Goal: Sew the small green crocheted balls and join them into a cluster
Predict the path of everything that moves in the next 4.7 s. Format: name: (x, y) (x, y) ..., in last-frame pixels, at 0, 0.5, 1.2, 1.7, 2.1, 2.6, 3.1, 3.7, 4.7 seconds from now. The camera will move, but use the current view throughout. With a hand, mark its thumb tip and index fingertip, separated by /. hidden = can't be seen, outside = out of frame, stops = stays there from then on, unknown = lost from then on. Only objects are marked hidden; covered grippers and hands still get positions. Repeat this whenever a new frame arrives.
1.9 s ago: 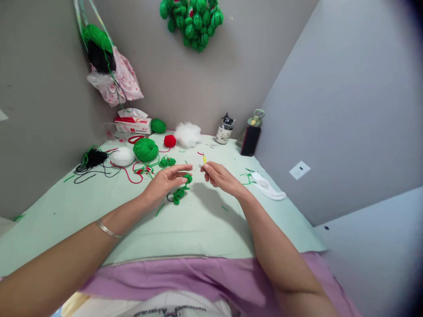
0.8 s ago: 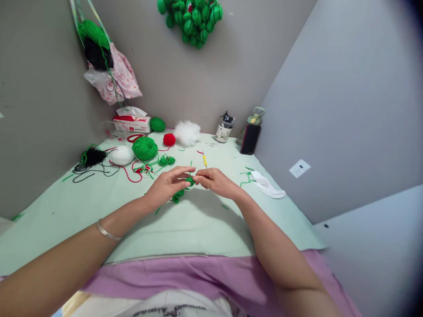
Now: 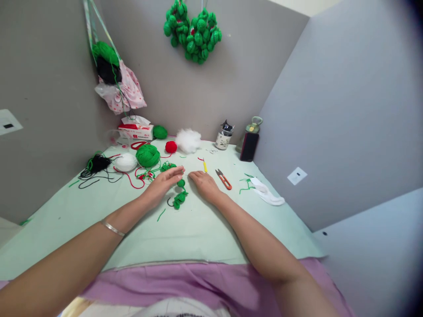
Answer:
small red, white and green ornament on yarn: (149, 176) (151, 173) (152, 170) (150, 154) (165, 167) (187, 195) (189, 191) (191, 187) hidden
left hand: (184, 176)/(186, 168) (160, 154)/(160, 145) (153, 168)/(150, 171) (145, 149)/(142, 149) (164, 156)/(163, 158) (191, 181)/(188, 186) (191, 177)/(189, 192) (189, 181)/(192, 189) (185, 183)/(193, 175)
right hand: (194, 180)/(188, 177) (200, 180)/(194, 180) (201, 177)/(198, 178) (201, 178)/(197, 179) (195, 177)/(196, 179) (193, 177)/(198, 176) (192, 183)/(192, 191) (196, 174)/(197, 175) (190, 182)/(186, 189)

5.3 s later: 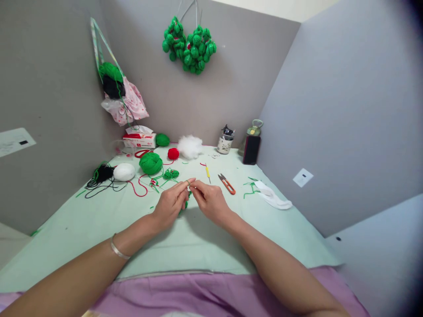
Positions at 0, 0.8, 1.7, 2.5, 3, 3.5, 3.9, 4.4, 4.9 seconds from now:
left hand: (188, 191)/(196, 182) (187, 189)/(196, 179) (186, 190)/(195, 183) (187, 184)/(189, 183) (186, 183)/(186, 182) (189, 183)/(187, 186) (189, 183)/(188, 186) (187, 184)/(185, 187) (187, 183)/(188, 184)

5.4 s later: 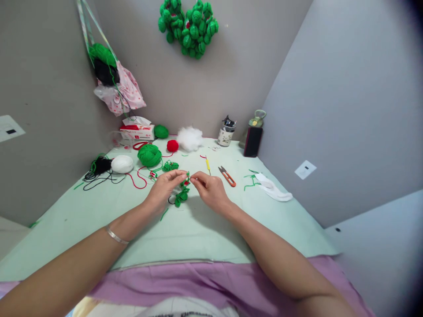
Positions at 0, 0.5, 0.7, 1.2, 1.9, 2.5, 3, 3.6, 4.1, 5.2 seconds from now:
small red, white and green ornament on yarn: (186, 182) (187, 182) (183, 184) (184, 182) (192, 189) (190, 183) (182, 190) hidden hidden (189, 195)
left hand: (189, 175)/(189, 175) (185, 178)/(184, 181) (184, 180)/(183, 182) (187, 177)/(187, 178) (190, 179)/(188, 182) (189, 181)/(187, 184) (187, 182)/(183, 186) (186, 177)/(182, 179) (194, 181)/(188, 180) (192, 179)/(190, 182)
right hand: (192, 180)/(190, 184) (192, 181)/(189, 184) (192, 181)/(189, 183) (193, 179)/(190, 182) (191, 183)/(187, 179) (198, 174)/(198, 176) (193, 181)/(193, 187) (198, 174)/(198, 178) (198, 172)/(198, 176) (193, 177)/(196, 180)

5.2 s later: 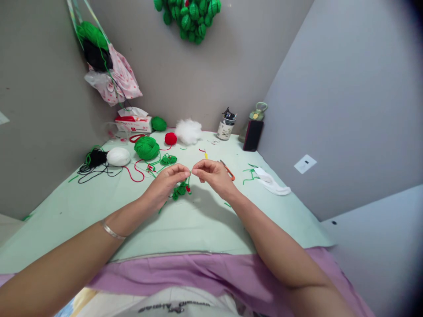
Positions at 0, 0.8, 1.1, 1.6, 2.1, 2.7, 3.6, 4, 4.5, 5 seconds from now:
string of green crocheted balls: (179, 189) (179, 189) (179, 189) (179, 189) (179, 189) (179, 189) (179, 189) (182, 185) (183, 179) (182, 180)
small red, white and green ornament on yarn: (188, 188) (190, 182) (193, 184) (194, 183) hidden hidden (202, 186) (198, 181) stops
left hand: (190, 173)/(189, 175) (183, 163)/(181, 165) (193, 179)/(194, 179) (186, 169)/(185, 174) (193, 173)/(190, 177) (194, 173)/(191, 176) (183, 173)/(178, 176) (187, 176)/(185, 179) (184, 168)/(182, 169) (188, 171)/(182, 171)
right hand: (191, 170)/(195, 173) (191, 171)/(195, 174) (191, 172)/(195, 175) (192, 170)/(195, 174) (194, 167)/(197, 169) (197, 165)/(199, 168) (203, 157)/(203, 163) (200, 163)/(200, 164) (197, 165)/(199, 167) (196, 166)/(197, 168)

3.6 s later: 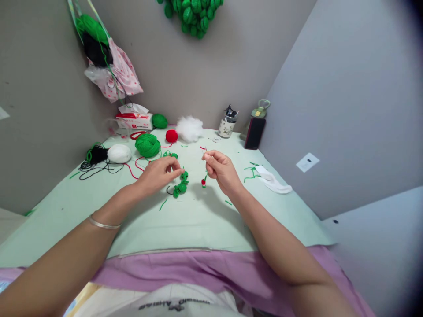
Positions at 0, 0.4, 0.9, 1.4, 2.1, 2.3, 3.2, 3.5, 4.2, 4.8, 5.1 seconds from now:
string of green crocheted balls: (181, 185) (183, 182) (184, 175) (183, 176) (184, 173) stops
small red, white and green ornament on yarn: (204, 183) (199, 179) (199, 181) (201, 181) (193, 182) (190, 180) stops
left hand: (184, 170)/(179, 173) (188, 173)/(186, 177) (185, 165)/(183, 166) (189, 168)/(183, 168) (188, 165)/(188, 161) stops
right hand: (205, 154)/(204, 160) (201, 160)/(202, 161) (198, 162)/(200, 164) (198, 163)/(199, 165) (195, 164)/(199, 165) (195, 164)/(198, 164) (194, 167)/(194, 168) stops

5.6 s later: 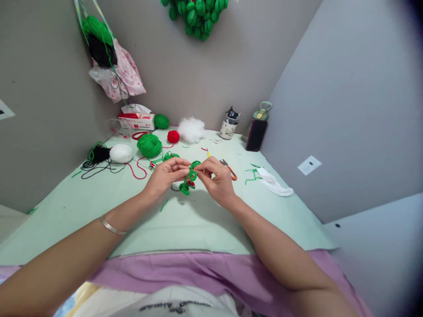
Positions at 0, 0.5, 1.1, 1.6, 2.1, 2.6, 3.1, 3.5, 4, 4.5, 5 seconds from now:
small red, white and green ornament on yarn: (191, 184) (192, 178) (192, 182) (197, 182) (195, 183) (192, 184) (185, 186) (190, 184) (184, 176) (192, 178) (185, 178)
left hand: (192, 169)/(190, 164) (191, 169)/(192, 163) (194, 174)/(193, 163) (198, 179)/(195, 165) (194, 173)/(194, 166) (194, 173)/(193, 172) (194, 169)/(190, 176) (194, 168)/(191, 172) (191, 166)/(186, 169) (193, 169)/(189, 174) (192, 170)/(186, 173)
right hand: (197, 170)/(194, 174) (197, 169)/(196, 172) (199, 169)/(196, 171) (200, 168)/(196, 171) (201, 164)/(201, 170) (198, 166)/(199, 173) (196, 166)/(199, 173) (194, 168)/(195, 168) (195, 170)/(193, 168) (200, 161)/(198, 169) (189, 177)/(187, 164)

